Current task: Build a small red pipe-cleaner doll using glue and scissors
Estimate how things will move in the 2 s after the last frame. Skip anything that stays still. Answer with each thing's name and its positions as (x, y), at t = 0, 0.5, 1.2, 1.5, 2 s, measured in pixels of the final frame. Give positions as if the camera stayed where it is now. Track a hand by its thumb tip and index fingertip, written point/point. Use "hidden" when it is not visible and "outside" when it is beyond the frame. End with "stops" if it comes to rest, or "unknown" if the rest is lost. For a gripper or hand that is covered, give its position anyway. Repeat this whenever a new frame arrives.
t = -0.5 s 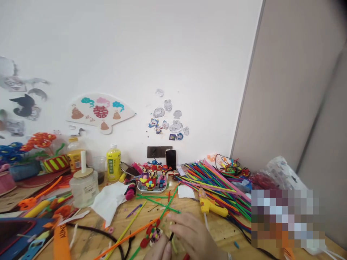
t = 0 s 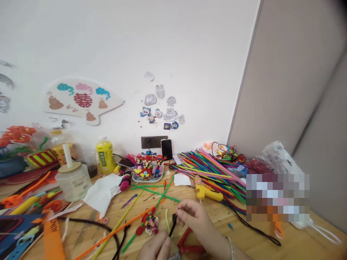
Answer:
orange lighter: hidden hidden (181, 217) (181, 208) (182, 202)
short black pipe cleaner: (173, 227) (170, 231) (149, 216) (148, 214) (143, 201)
right hand: (176, 211)/(177, 215) (171, 221)/(168, 222) (181, 222)/(179, 215) (178, 217)/(178, 206) (182, 207)/(177, 198)

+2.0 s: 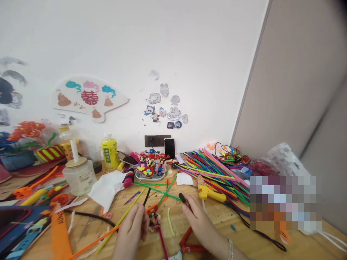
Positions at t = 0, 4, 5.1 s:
orange lighter: (184, 201) (177, 224) (181, 214)
short black pipe cleaner: (146, 198) (118, 187) (162, 208)
left hand: (146, 204)/(146, 224) (118, 195)/(120, 199) (154, 217)/(154, 224)
right hand: (184, 205)/(180, 197) (174, 233)/(179, 219) (181, 211)/(174, 218)

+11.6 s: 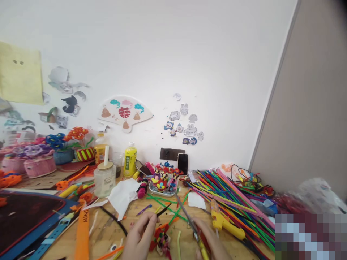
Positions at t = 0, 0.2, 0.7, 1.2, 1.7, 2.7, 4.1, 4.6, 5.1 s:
short black pipe cleaner: (163, 210) (164, 215) (167, 222) (168, 223) (169, 223) (174, 220) (169, 225) stops
scissors with red and yellow handles: (195, 232) (193, 240) (190, 244) (190, 242) (190, 242) (195, 241) (193, 245) stops
left hand: (157, 217)/(159, 223) (160, 219)/(160, 229) (166, 224)/(163, 238) (168, 225)/(164, 239) (169, 225)/(165, 241) (175, 224)/(169, 240) (169, 230)/(165, 247) stops
right hand: (192, 257)/(189, 222) outside/(187, 231) outside/(187, 236) outside/(187, 234) outside/(187, 234) outside/(191, 237) outside/(188, 239) outside/(189, 237) outside/(189, 238)

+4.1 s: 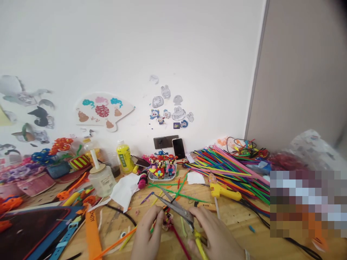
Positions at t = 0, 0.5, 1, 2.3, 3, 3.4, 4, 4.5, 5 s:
scissors with red and yellow handles: (190, 219) (190, 218) (191, 219) (192, 204) (194, 201) stops
left hand: (164, 213)/(164, 226) (166, 213)/(165, 226) (166, 213)/(166, 225) (173, 199)/(176, 194) (175, 195)/(180, 197) (180, 195)/(182, 196) (176, 192)/(180, 194) (174, 195)/(181, 195) (177, 196)/(181, 196)
right hand: (190, 244)/(187, 214) (191, 242)/(187, 213) (192, 242)/(187, 213) (203, 220)/(196, 199) (200, 216)/(199, 198) (200, 216)/(199, 196) (203, 214)/(202, 196) stops

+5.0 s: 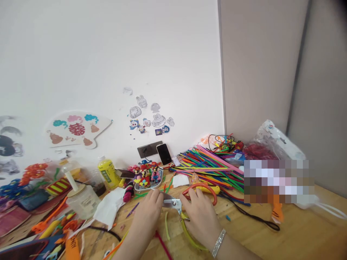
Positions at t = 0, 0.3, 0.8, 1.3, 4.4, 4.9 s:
scissors with red and yellow handles: (177, 204) (177, 203) (176, 202) (177, 203) (204, 229) (204, 229)
yellow hot glue gun: (202, 186) (202, 186) (202, 186) (202, 186) (197, 178) (189, 187)
left hand: (157, 203)/(162, 203) (158, 202)/(163, 202) (155, 202)/(163, 201) (158, 200)/(163, 199) (147, 222)/(150, 219) (147, 225)/(147, 224)
right hand: (184, 216)/(182, 198) (185, 215)/(182, 199) (184, 215)/(182, 197) (187, 210)/(182, 198) (200, 182)/(197, 174) (184, 192)/(185, 189)

